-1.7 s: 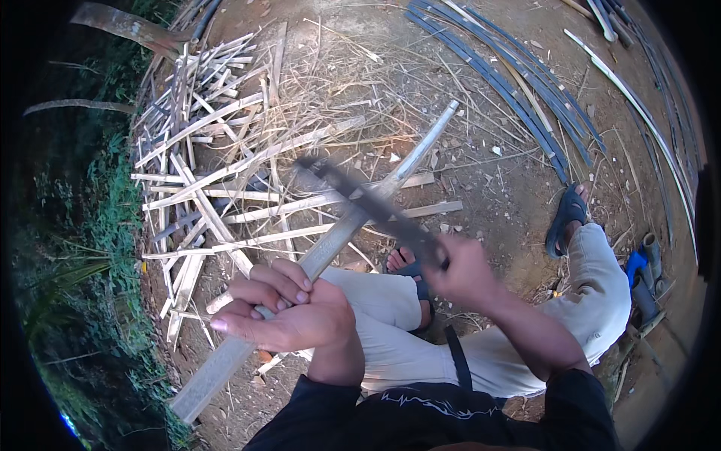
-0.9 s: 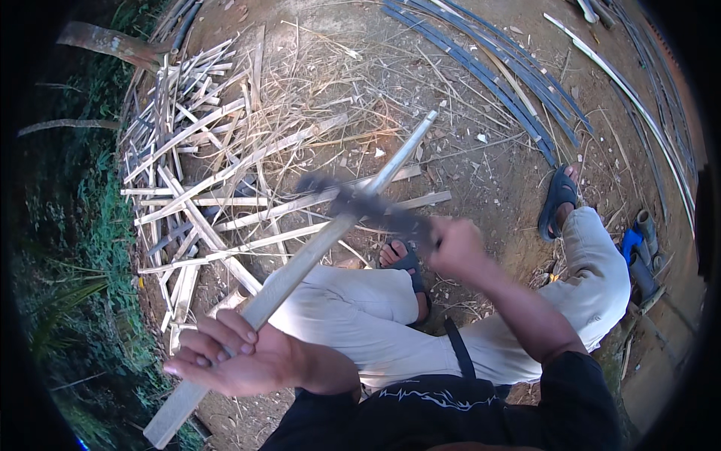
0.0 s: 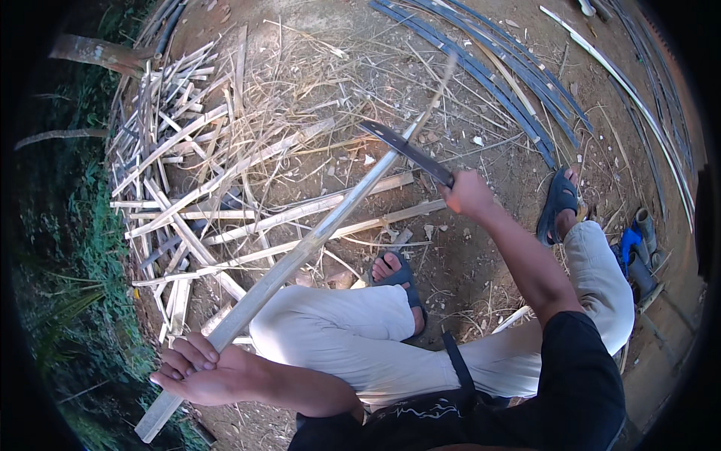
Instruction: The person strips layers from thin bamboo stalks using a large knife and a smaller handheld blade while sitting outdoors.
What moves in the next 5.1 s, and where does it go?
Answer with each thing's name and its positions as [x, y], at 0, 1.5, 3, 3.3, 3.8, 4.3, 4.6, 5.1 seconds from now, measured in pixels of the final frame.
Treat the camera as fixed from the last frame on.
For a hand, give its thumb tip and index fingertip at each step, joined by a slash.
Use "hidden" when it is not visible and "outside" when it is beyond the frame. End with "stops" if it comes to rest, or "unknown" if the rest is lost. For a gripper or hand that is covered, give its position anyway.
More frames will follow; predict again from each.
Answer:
large knife with holes in the blade: [415, 156] [445, 138] [459, 148] [483, 180] [478, 188] [478, 188] [478, 188] [482, 177]
pale shaved bamboo strip: [315, 239] [306, 228] [297, 238] [221, 317] [131, 279] [201, 25] hidden [290, 232]
left hand: [149, 377]/[178, 377] [148, 350]/[173, 354] [138, 352]/[175, 362] [137, 365]/[170, 369] unknown
right hand: [447, 194]/[452, 189] [457, 161]/[468, 164] [472, 172]/[486, 177] [489, 214]/[500, 214] [368, 246]/[364, 216] [302, 197]/[329, 190] [379, 150]/[387, 106] [489, 217]/[501, 199]

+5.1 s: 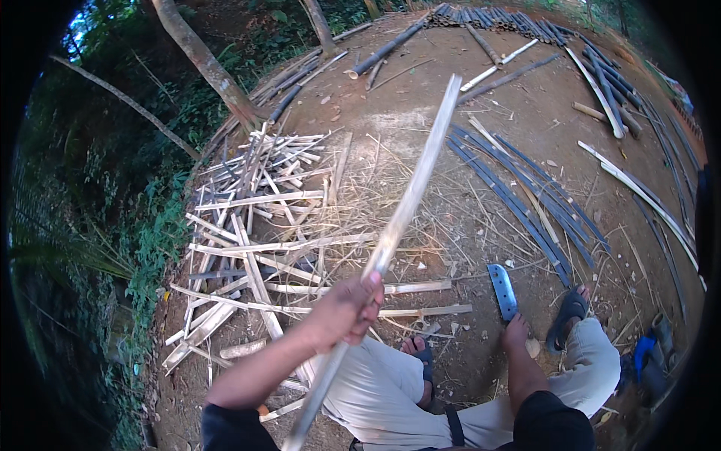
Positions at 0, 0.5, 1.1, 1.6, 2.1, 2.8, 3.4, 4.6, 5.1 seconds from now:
large knife with holes in the blade: [504, 295] [477, 249] [425, 296] [408, 297] [435, 248] [444, 265] [475, 253] [524, 218] [513, 288]
pale shaved bamboo strip: [385, 248] [419, 286] [437, 274] [426, 276] [428, 291] [436, 304] [449, 312] [463, 319] [432, 293]
left hand: [375, 275]/[379, 303] [414, 308]/[422, 319] [425, 315]/[431, 325] [420, 317]/[424, 328] [421, 323]/[430, 322] [422, 339]/[429, 343] [420, 352]/[424, 361] [415, 361]/[416, 373] [404, 337]/[412, 349]
right hand: [505, 331]/[518, 316] [488, 289]/[492, 267] [488, 297]/[456, 286] [470, 311]/[440, 295] [489, 287]/[467, 265] [506, 274]/[484, 258] [531, 253]/[510, 238] [561, 242]/[551, 223] [516, 305]/[515, 289]

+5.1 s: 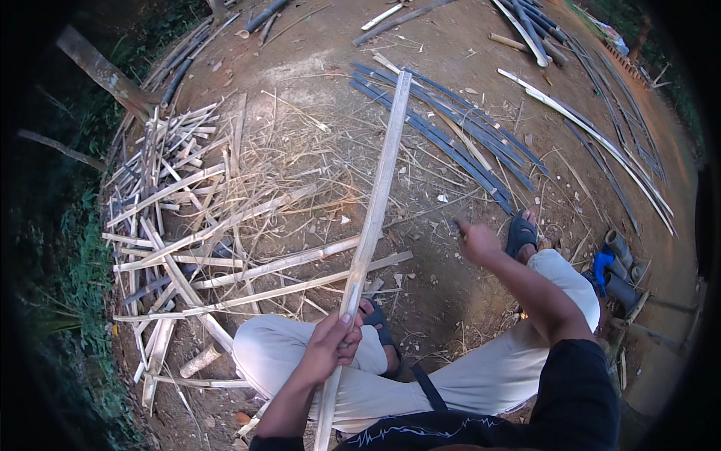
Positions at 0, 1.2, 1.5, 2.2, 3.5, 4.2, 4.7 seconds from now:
large knife with holes in the blade: [456, 224] [415, 279] stops
pale shaved bamboo strip: [364, 254] [369, 162] hidden hidden hidden hidden hidden
bamboo strip with dark skin and pale inside: [220, 227] [220, 227] [220, 227] [220, 227] [220, 227] [239, 231] [276, 222]
long split bamboo slat: [282, 264] [282, 264] [282, 264] [289, 257] [196, 319] [190, 334] [190, 334]
left hand: [346, 314]/[359, 325] [319, 157]/[310, 154] [346, 153]/[330, 146] [447, 228]/[435, 229] [360, 157]/[359, 159] [362, 162]/[360, 166] [191, 186]/[185, 195]
right hand: [463, 241]/[458, 223] [457, 199]/[462, 211] [442, 140]/[450, 131] [337, 246]/[333, 233] [230, 271]/[228, 253] [315, 202]/[310, 191] [396, 199]/[385, 184]

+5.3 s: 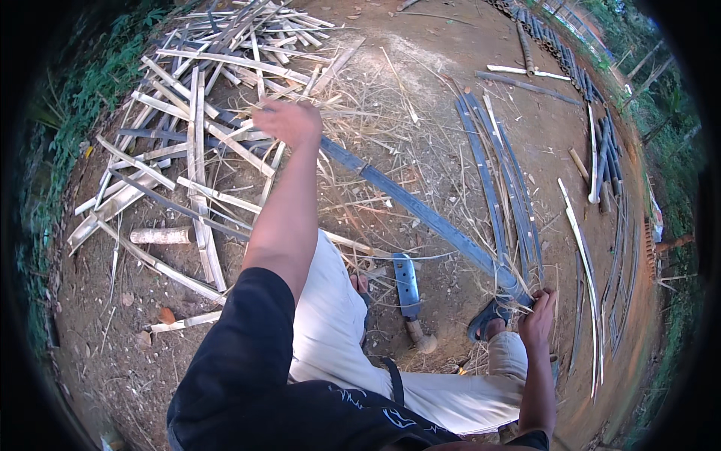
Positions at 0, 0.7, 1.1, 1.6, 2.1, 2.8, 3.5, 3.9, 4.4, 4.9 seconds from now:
bamboo strip with dark skin and pale inside: [377, 180] [459, 199] [421, 153] [328, 88] [371, 144] [467, 186] [519, 172] [422, 187] [404, 211] [504, 167]
left hand: [301, 100]/[267, 102] [419, 122]/[424, 146] [351, 57]/[378, 69] [258, 36]/[298, 43] [274, 80]/[295, 79] [328, 89]/[341, 105] [436, 120]/[436, 116] outside/[433, 447] [461, 411]/[451, 400] [446, 138]/[453, 171]
right hand: [529, 308]/[537, 294] [500, 360]/[514, 350] [477, 315]/[493, 301] [545, 244]/[548, 250] [568, 242]/[557, 238] [536, 286]/[555, 291] [500, 316]/[504, 323] [405, 264]/[414, 277] [404, 296]/[410, 304] [401, 300]/[405, 303]

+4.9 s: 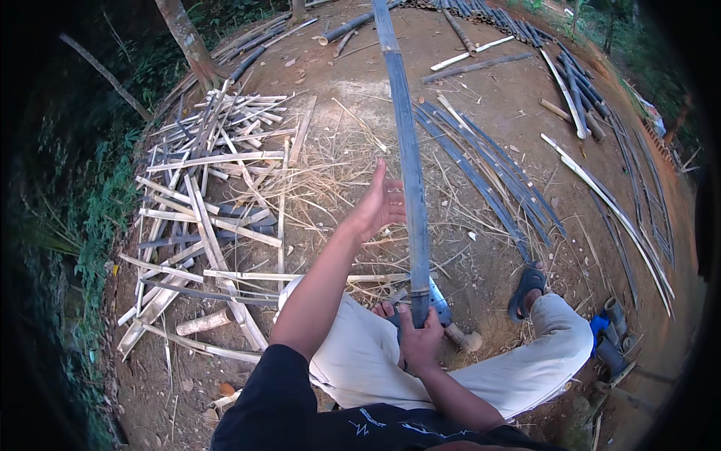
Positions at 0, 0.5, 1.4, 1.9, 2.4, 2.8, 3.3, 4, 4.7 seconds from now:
large knife with holes in the blade: [438, 304] [438, 304] [438, 304] [434, 290] [432, 305] [455, 290] [457, 278] [446, 252] [448, 266]
bamboo strip with dark skin and pale inside: [410, 158] [377, 207] [329, 252] [339, 249] [364, 227] [346, 230] [341, 240] [345, 238] [346, 233]
left hand: [382, 157]/[408, 179] [379, 194]/[392, 211] [222, 388]/[206, 293] [107, 312]/[157, 268] [127, 242]/[190, 208] [150, 291]/[194, 232] [132, 289]/[194, 251] [138, 325]/[199, 255] [134, 270]/[190, 233]
right hand: [406, 305]/[413, 307] [416, 284]/[399, 300] [381, 242]/[370, 247] [434, 306]/[442, 309] [454, 331]/[458, 325] [478, 315]/[484, 302] [448, 296]/[461, 292] [437, 291]/[443, 286] [436, 297]/[441, 293]

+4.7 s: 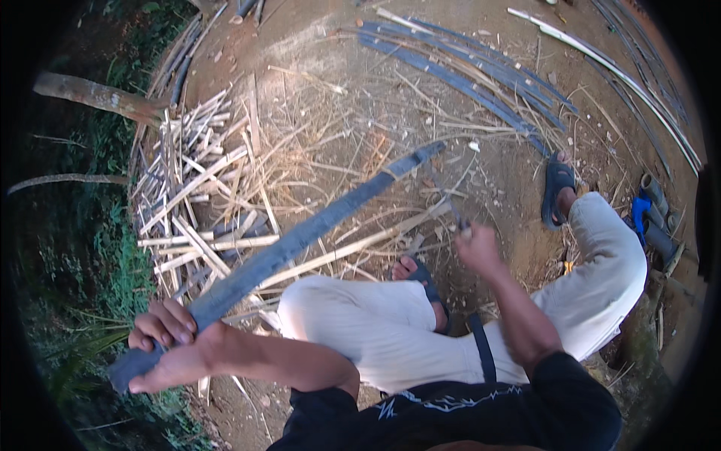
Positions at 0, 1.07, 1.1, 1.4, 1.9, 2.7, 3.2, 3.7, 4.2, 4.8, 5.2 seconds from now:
large knife with holes in the blade: [451, 205] [346, 265] [345, 276] [332, 275] [445, 236] [367, 214] [422, 183] [474, 163] [360, 227] [394, 201] [383, 206]
bamboo strip with dark skin and pale inside: [295, 241] [317, 243] [316, 245] [320, 245] [299, 258] [300, 245] [310, 245] [307, 239] [308, 249] [292, 249] [291, 250]
left hand: [129, 392]/[143, 340] [133, 404]/[126, 357] [131, 400]/[131, 362] [140, 414]/[153, 377] [141, 414]/[152, 364] [130, 387]/[140, 342] [131, 386]/[141, 343] [130, 373]/[141, 330] [118, 363]/[153, 358] [125, 350]/[145, 330] [125, 364]/[144, 335]
right hand: [451, 242]/[456, 234] [421, 284]/[422, 261] [421, 291]/[422, 267] [410, 300]/[417, 279] [442, 250]/[450, 245] [425, 237]/[435, 230] [463, 202]/[469, 201] [484, 181]/[490, 181] [420, 257]/[427, 245] [432, 242]/[441, 236] [429, 246]/[439, 241]

